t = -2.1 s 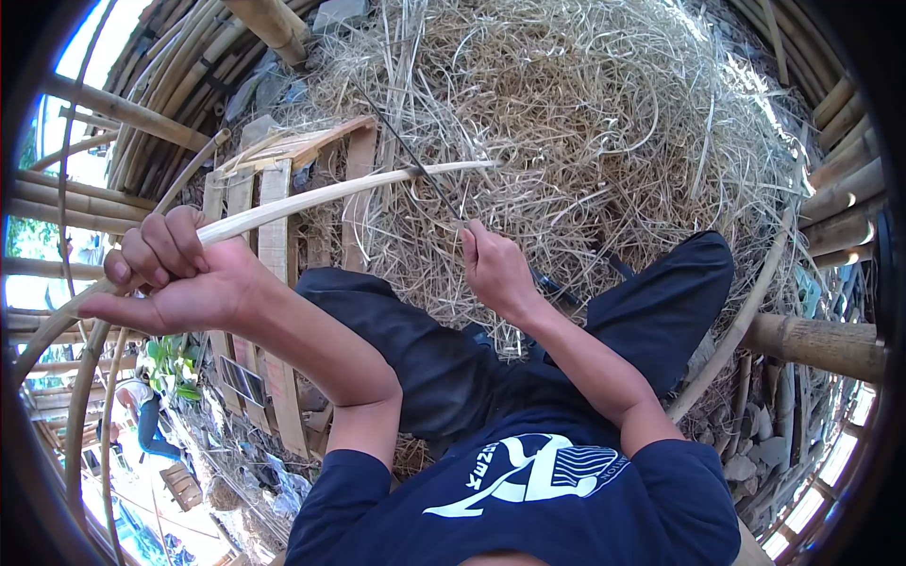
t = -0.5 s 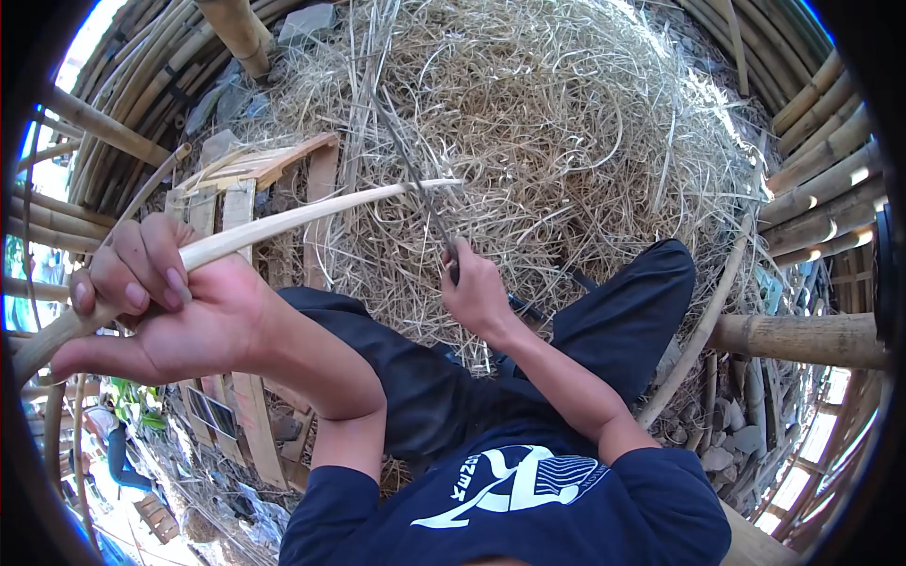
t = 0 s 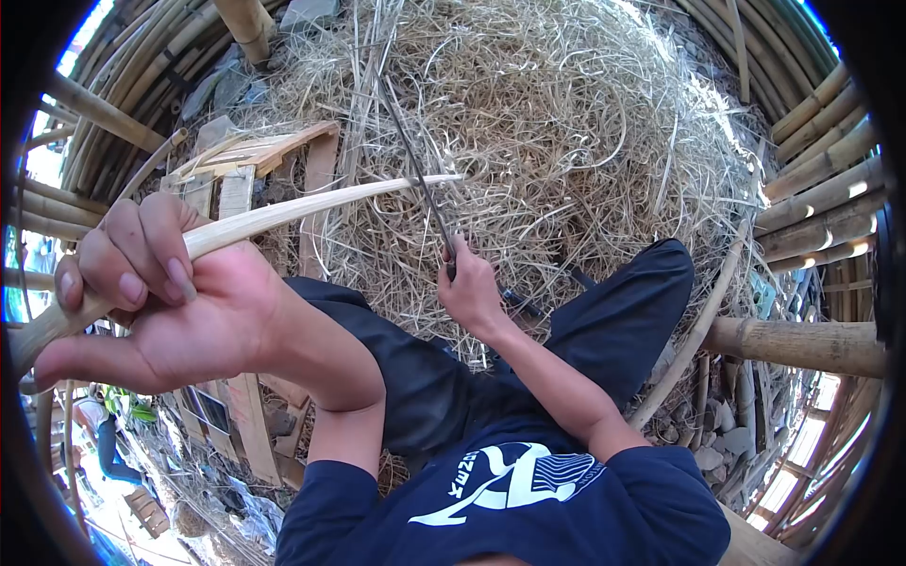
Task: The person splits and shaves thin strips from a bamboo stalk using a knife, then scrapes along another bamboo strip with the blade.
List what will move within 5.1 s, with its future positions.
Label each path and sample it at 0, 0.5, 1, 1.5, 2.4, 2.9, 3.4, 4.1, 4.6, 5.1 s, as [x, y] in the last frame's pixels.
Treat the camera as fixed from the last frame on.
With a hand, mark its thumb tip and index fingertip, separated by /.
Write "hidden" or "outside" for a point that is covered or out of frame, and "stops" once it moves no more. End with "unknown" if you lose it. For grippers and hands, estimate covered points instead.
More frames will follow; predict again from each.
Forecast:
long pale bamboo strip: [234, 228] [237, 232] [240, 233] [240, 240] [245, 254] [235, 263] [230, 279] [247, 292] [247, 302] [242, 294]
long knife with black handle: [420, 181] [436, 183] [454, 190] [448, 184] [445, 179] [432, 193] [419, 191] [386, 144] [381, 185] [397, 182]
left hand: [59, 411]/[85, 295] [55, 394]/[82, 292] [58, 399]/[85, 299] [62, 406]/[89, 306] [70, 416]/[91, 364] [78, 436]/[97, 347] [80, 442]/[99, 369] [92, 460]/[123, 390] [97, 465]/[118, 397] [96, 450]/[117, 380]
right hand: [445, 264]/[450, 251] [452, 261]/[458, 251] [468, 260]/[473, 249] [475, 256]/[478, 245] [490, 246]/[489, 237] [487, 275]/[486, 262] [481, 286]/[484, 270] [470, 272]/[480, 234] [462, 284]/[465, 242] [462, 276]/[463, 237]

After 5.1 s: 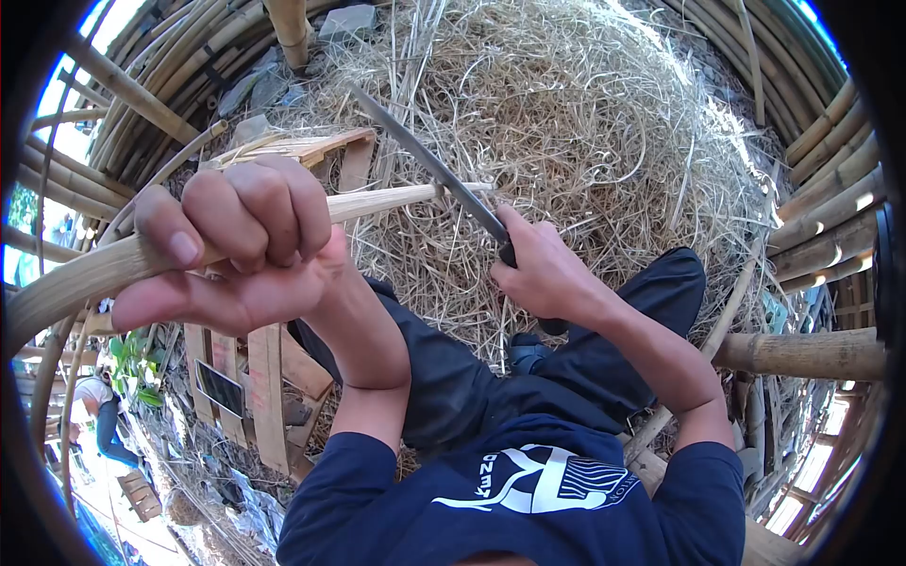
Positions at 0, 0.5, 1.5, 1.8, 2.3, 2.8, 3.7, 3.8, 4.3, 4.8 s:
long pale bamboo strip: [341, 207] [346, 208] [340, 203] [337, 202] [334, 201] [325, 193] [309, 190] [306, 189] [304, 194] [321, 197]
long knife with black handle: [443, 174] [466, 183] [474, 178] [503, 203] [508, 213] [497, 212] [469, 193] [473, 195] [468, 202] [462, 195]
left hand: [127, 348]/[195, 259] [126, 354]/[197, 268] [119, 337]/[185, 266] [116, 334]/[190, 262] [112, 326]/[185, 254] [108, 302]/[175, 221] [97, 276]/[165, 206] [97, 276]/[163, 204] [102, 283]/[172, 214] [112, 311]/[180, 240]
right hand: [497, 261]/[498, 228] [510, 256]/[518, 236] [507, 257]/[516, 235] [528, 256]/[533, 237] [520, 263]/[527, 256] [507, 262]/[515, 252] [476, 288]/[484, 274] [474, 286]/[479, 283] [486, 276]/[499, 282] [493, 276]/[502, 277]

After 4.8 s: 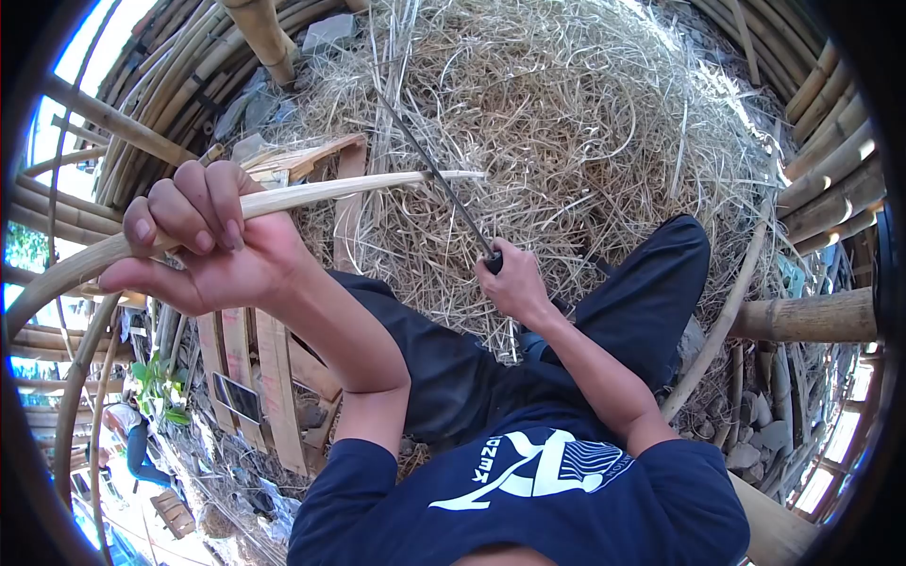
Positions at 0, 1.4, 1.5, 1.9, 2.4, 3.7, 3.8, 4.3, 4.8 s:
long knife with black handle: [444, 185] [451, 194] [444, 185] [455, 177] [457, 194] [481, 200] [456, 197] [474, 192] [497, 212]
left hand: [108, 313]/[155, 252] [100, 285]/[144, 231] [97, 283]/[144, 224] [99, 293]/[136, 223] [98, 294]/[135, 220] [101, 291]/[139, 221] [100, 294]/[139, 226] stops
right hand: [483, 262]/[494, 262] [482, 260]/[493, 260] [475, 256]/[488, 257] [481, 249]/[493, 251] [483, 250]/[495, 252] [494, 254]/[505, 251] [480, 250]/[490, 246] [488, 252]/[500, 250] [503, 261]/[517, 259]

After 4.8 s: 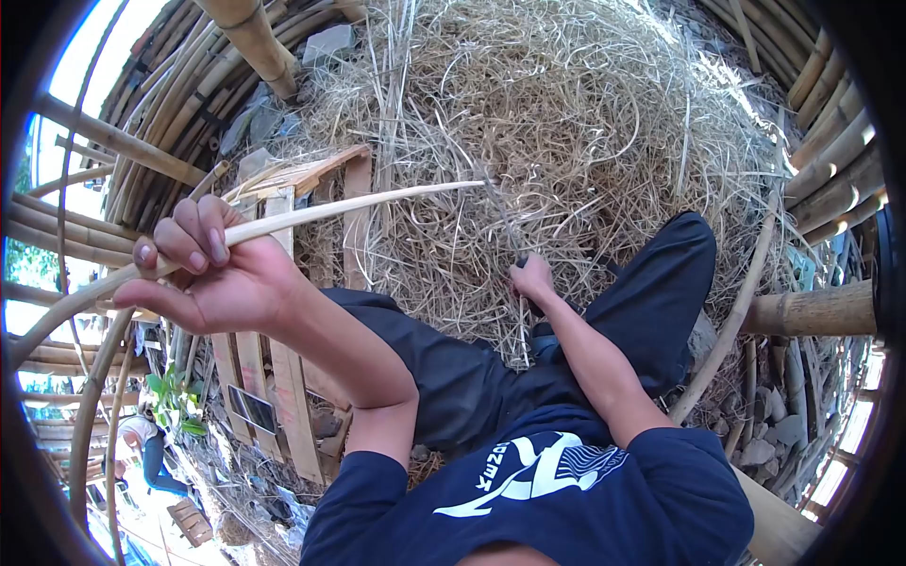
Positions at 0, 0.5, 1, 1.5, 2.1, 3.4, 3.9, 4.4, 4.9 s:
long pale bamboo strip: [259, 226] [257, 232] [211, 259] [200, 272] [198, 274] [208, 292] [217, 303] [224, 293] [226, 285]
long knife with black handle: [504, 218] [503, 206] [487, 191] [468, 192] [393, 205] [396, 220] [360, 229] [359, 228] [419, 190]
left hand: [116, 322]/[146, 261] [116, 314]/[148, 241] [98, 340]/[95, 251] [97, 354]/[82, 287] [78, 361]/[79, 264] [95, 392]/[112, 317] [96, 401]/[114, 331] stops
right hand: [511, 267]/[526, 264] [510, 262]/[520, 266] [498, 256]/[509, 258] [496, 276]/[510, 280] [451, 288]/[473, 293] [481, 326]/[481, 308] [485, 325]/[481, 304] [474, 329]/[481, 308] [481, 330]/[493, 317]

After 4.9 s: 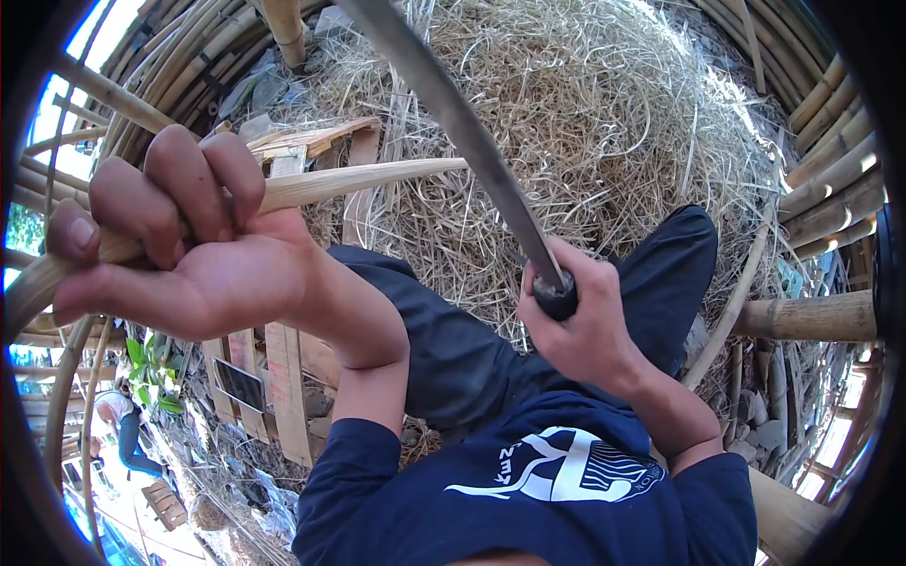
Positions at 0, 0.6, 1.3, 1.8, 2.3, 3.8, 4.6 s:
long pale bamboo strip: [287, 191] [280, 201] [290, 214] [285, 242] [290, 232] [319, 192] [319, 200]
long knife with black handle: [474, 146] [413, 196] [413, 165] [421, 180] [429, 180] [423, 192] [476, 184]
left hand: [64, 342]/[106, 238] [73, 342]/[108, 246] [79, 357]/[108, 259] [96, 391]/[123, 290] [95, 381]/[106, 245] [74, 343]/[136, 277] [82, 346]/[105, 272]
right hand: [526, 294]/[539, 281] [524, 312]/[529, 292] [519, 311]/[528, 285] [526, 294]/[531, 272] [527, 281]/[531, 262] [505, 270]/[508, 251] [533, 250]/[537, 239]

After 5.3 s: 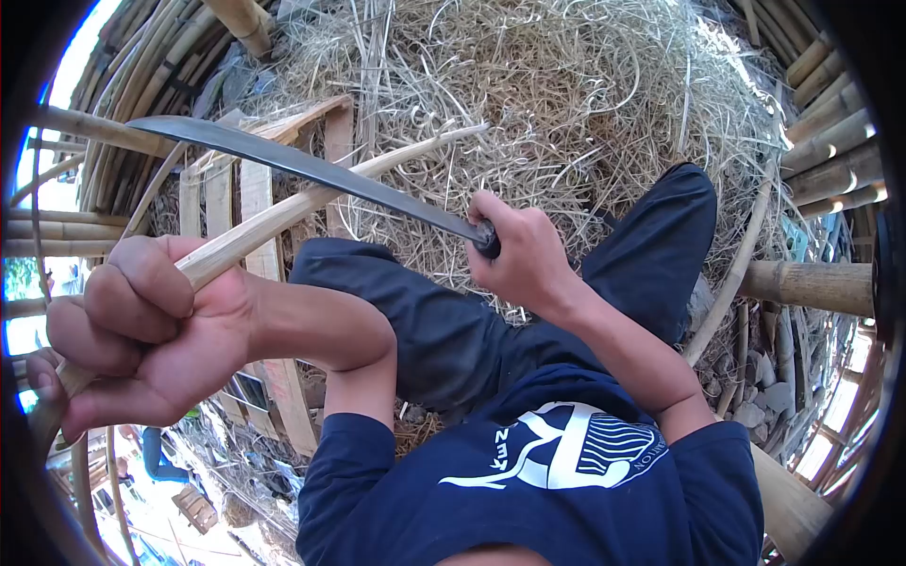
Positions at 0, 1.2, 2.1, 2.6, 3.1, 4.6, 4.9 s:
long pale bamboo strip: [251, 233] [236, 244] [239, 221] [224, 225] [194, 207] [130, 165] [128, 196]
long knife with black handle: [340, 178] [471, 148] [490, 151] [504, 169] [494, 171] [312, 143] [348, 132]
left hand: [74, 441]/[85, 387] [89, 452]/[76, 402] [67, 422]/[64, 360] [68, 419]/[56, 368] [35, 358]/[58, 365] unknown
right hand: [476, 242]/[476, 222] [517, 219]/[524, 206] [517, 226]/[526, 220] [520, 237]/[526, 252] [522, 252]/[530, 264] [422, 261]/[448, 256] [444, 250]/[460, 255]

